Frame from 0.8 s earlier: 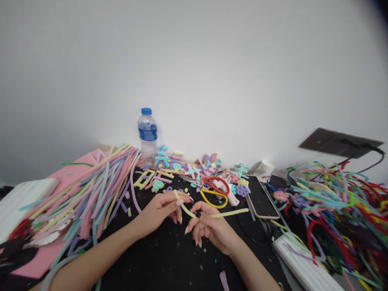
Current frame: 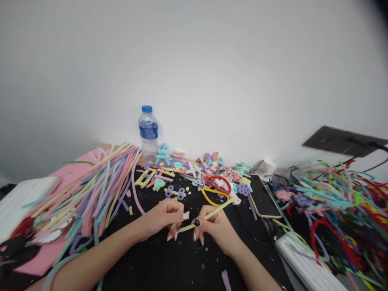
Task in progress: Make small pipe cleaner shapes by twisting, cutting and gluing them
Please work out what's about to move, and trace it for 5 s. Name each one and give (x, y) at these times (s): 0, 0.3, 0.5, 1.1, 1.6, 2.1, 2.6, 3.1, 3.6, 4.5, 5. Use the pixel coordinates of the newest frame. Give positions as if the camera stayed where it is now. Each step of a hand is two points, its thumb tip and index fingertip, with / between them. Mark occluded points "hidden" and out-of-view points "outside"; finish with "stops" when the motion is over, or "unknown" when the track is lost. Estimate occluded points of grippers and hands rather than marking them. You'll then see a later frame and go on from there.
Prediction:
pale yellow pipe cleaner: (200, 221) (199, 218) (203, 210) (202, 215) (204, 212) (202, 214) (200, 221) (199, 229) (201, 218) (200, 234) (199, 239)
left hand: (190, 215)/(176, 224) (191, 211)/(181, 222) (186, 197)/(185, 197) (189, 212)/(192, 216) (193, 223)/(195, 208) (193, 211)/(195, 212) (197, 225)/(193, 228) (198, 236)/(191, 228) (195, 217)/(193, 216) (199, 246)/(191, 237) (198, 250)/(191, 247)
right hand: (194, 220)/(200, 224) (195, 215)/(200, 218) (199, 207)/(204, 213) (196, 215)/(199, 219) (199, 209)/(204, 214) (196, 212)/(199, 216) (194, 218)/(204, 223) (193, 221)/(203, 225) (196, 214)/(201, 223) (193, 233)/(207, 242) (191, 243)/(210, 245)

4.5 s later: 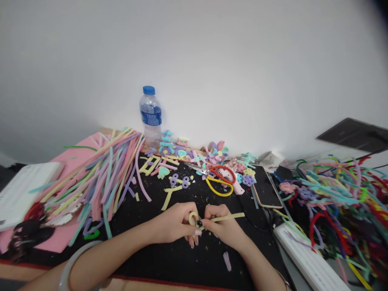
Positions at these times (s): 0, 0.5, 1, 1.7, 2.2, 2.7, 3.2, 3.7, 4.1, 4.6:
pale yellow pipe cleaner: (205, 222) (204, 227) (204, 233) (206, 221) (205, 217) (204, 211) (200, 224) (201, 214) stops
left hand: (204, 233)/(197, 225) (204, 238)/(197, 233) (202, 243)/(198, 240) (204, 218)/(196, 221) (203, 216)/(197, 218) (202, 208)/(196, 211) (203, 235)/(197, 230) (204, 219)/(196, 213) (203, 219)/(200, 221) (204, 213)/(199, 218)
right hand: (198, 220)/(211, 229) (196, 230)/(215, 232) (195, 233)/(211, 236) (202, 220)/(211, 229) (205, 218)/(209, 226) (207, 211)/(210, 220) (203, 228)/(204, 235) (203, 213)/(206, 214) stops

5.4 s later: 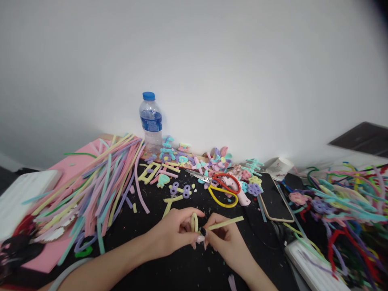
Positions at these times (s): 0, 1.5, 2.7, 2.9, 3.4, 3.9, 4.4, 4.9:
pale yellow pipe cleaner: (201, 229) (205, 223) (207, 223) (208, 218) (208, 217) (208, 218) (208, 226) (208, 232)
left hand: (204, 240)/(206, 219) (205, 224)/(197, 236) (204, 227)/(198, 231) (201, 219)/(200, 222) (198, 224)/(198, 229) (203, 226)/(201, 227) (204, 235)/(200, 234) (205, 240)/(202, 241)
right hand: (199, 232)/(206, 235) (210, 223)/(209, 228) (208, 220)/(206, 221) (212, 216)/(209, 215) (212, 216)/(210, 214) (212, 219)/(210, 215) (215, 215)/(215, 210) (222, 209)/(225, 205)

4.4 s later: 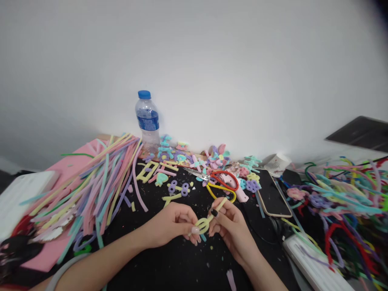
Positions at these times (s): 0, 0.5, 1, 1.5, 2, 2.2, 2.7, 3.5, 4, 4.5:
pale yellow pipe cleaner: (206, 222) (205, 228) (201, 219) (197, 212) (195, 212) (195, 212) (194, 213) (193, 209) (194, 214) (197, 229)
left hand: (201, 231)/(197, 231) (202, 236)/(199, 237) (200, 226)/(197, 226) (198, 215)/(195, 216) (198, 215)/(193, 214) (198, 214)/(196, 205) (198, 218)/(191, 217) (195, 211)/(189, 217) (199, 217)/(191, 220) (199, 235)/(196, 237)
right hand: (212, 211)/(213, 206) (219, 205)/(222, 202) (213, 208)/(215, 212) (209, 215)/(202, 217) (204, 221)/(193, 218) (204, 222)/(193, 221) (201, 224)/(193, 226) (198, 231)/(192, 225) (198, 232)/(202, 237) (202, 225)/(204, 230)

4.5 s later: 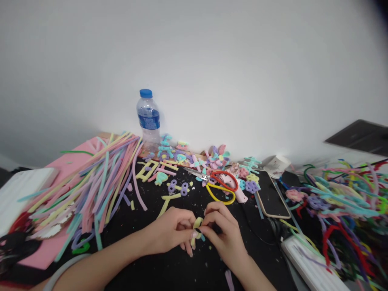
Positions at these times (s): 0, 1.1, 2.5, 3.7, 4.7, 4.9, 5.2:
pale yellow pipe cleaner: (197, 229) (200, 217) (202, 220) (201, 223) (203, 216) (203, 221) (203, 224)
left hand: (198, 235)/(196, 237) (201, 223)/(202, 227) (200, 226)/(201, 238) (199, 233)/(196, 240) (200, 219)/(198, 229) (196, 223)/(197, 234) (194, 231)/(194, 241)
right hand: (201, 225)/(204, 231) (207, 219)/(208, 225) (207, 217)/(208, 224) (207, 212)/(203, 221) (207, 211)/(209, 221) (204, 215)/(207, 223) (201, 221)/(205, 225)

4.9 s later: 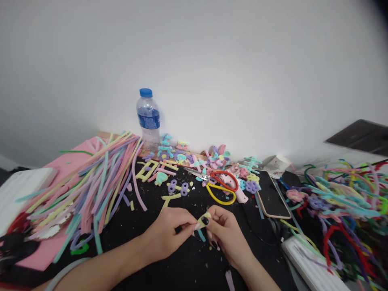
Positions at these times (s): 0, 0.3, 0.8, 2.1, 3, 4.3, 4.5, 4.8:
pale yellow pipe cleaner: (203, 221) (203, 224) (203, 223) (199, 207) (201, 231) (189, 203) (201, 204) (219, 209)
left hand: (196, 222)/(198, 234) (194, 231)/(194, 241) (192, 230)/(192, 240) (196, 208)/(197, 219) (196, 236)/(196, 244) (181, 186)/(179, 196) (184, 190)/(179, 201) (199, 214)/(190, 226)
right hand: (204, 215)/(207, 223) (201, 221)/(206, 225) (200, 222)/(204, 232) (200, 222)/(204, 218) (203, 219)/(203, 225) (206, 220)/(205, 228) (222, 203)/(223, 205) (245, 193)/(247, 191)

